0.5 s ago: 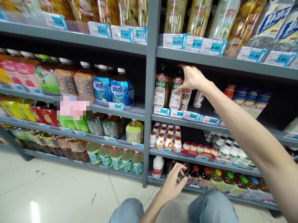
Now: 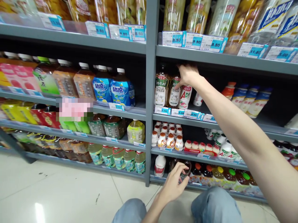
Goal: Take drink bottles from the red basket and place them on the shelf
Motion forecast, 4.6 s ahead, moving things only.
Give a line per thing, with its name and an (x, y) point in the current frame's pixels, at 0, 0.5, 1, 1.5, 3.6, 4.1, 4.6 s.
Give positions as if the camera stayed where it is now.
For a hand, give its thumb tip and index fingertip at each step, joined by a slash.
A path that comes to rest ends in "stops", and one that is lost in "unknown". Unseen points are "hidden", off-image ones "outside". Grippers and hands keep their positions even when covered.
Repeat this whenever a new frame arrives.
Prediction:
amber tea bottle with green cap and green-white label: (175, 90) (175, 90) (174, 91) (174, 90) (177, 106) stops
amber tea bottle with green cap and green-white label: hidden hidden hidden hidden hidden outside (182, 160)
left hand: (186, 179)/(190, 171) (186, 179)/(190, 172) (187, 178)/(191, 171) (187, 178)/(191, 171) (188, 203)/(187, 196) (199, 197)/(200, 196) (172, 164)/(184, 172)
right hand: (169, 82)/(178, 70) (174, 87)/(178, 68) (175, 87)/(178, 66) (174, 85)/(180, 64) unknown

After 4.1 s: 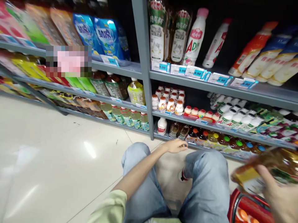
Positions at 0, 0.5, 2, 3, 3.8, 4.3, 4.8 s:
amber tea bottle with green cap and green-white label: (268, 172) (175, 120) (178, 123) (181, 124) stops
left hand: (186, 149)/(187, 149) (165, 124)/(176, 130) (173, 123)/(182, 128) unknown
right hand: (250, 164)/(271, 163) (172, 113)/(170, 113) (188, 108)/(173, 115) (190, 109)/(174, 116) (187, 108)/(178, 112) stops

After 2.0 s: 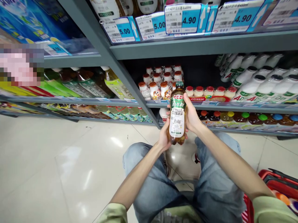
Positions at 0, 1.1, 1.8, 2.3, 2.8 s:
right hand: (186, 92)/(168, 105) (190, 93)/(170, 106) (186, 93)/(175, 100) (189, 92)/(176, 104) (187, 93)/(176, 103)

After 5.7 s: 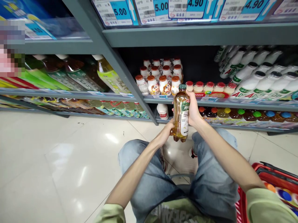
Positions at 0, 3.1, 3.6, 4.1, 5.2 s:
amber tea bottle with green cap and green-white label: (181, 115) (186, 117) (188, 109) (186, 110) (185, 113)
right hand: (189, 87)/(178, 97) (191, 88)/(189, 95) (197, 87)/(193, 92) (194, 87)/(189, 93) (191, 87)/(188, 92)

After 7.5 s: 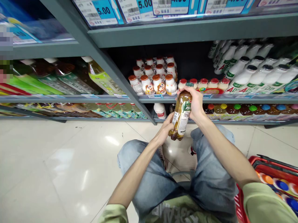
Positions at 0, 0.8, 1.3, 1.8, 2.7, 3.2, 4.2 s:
amber tea bottle with green cap and green-white label: (182, 114) (180, 115) (187, 111) (182, 115) (186, 111) (181, 114) (186, 112)
left hand: (174, 128)/(180, 113) (172, 119)/(177, 115) (179, 133)/(183, 109) (175, 119)/(179, 113) (183, 135)/(184, 108) (176, 124)/(177, 110) (177, 124)/(180, 111)
right hand: (186, 85)/(182, 92) (183, 85)/(180, 92) (194, 79)/(189, 86) (183, 87)/(179, 92) (192, 80)/(187, 87) (183, 86)/(179, 92) (192, 79)/(187, 86)

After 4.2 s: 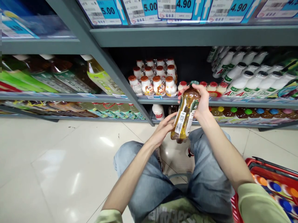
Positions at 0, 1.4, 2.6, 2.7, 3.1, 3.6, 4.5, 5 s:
amber tea bottle with green cap and green-white label: (186, 114) (180, 114) (179, 116) (179, 116) (184, 114) stops
left hand: (177, 126)/(179, 112) (177, 129)/(178, 116) (175, 124)/(177, 112) (175, 124)/(177, 113) (176, 131)/(180, 111) (178, 130)/(179, 114) (178, 137)/(179, 117) (179, 132)/(180, 115)
right hand: (193, 82)/(187, 89) (185, 86)/(181, 93) (182, 89)/(179, 95) (183, 89)/(179, 94) (189, 83)/(184, 91) (194, 81)/(186, 90) (193, 82)/(183, 91) (189, 85)/(184, 91)

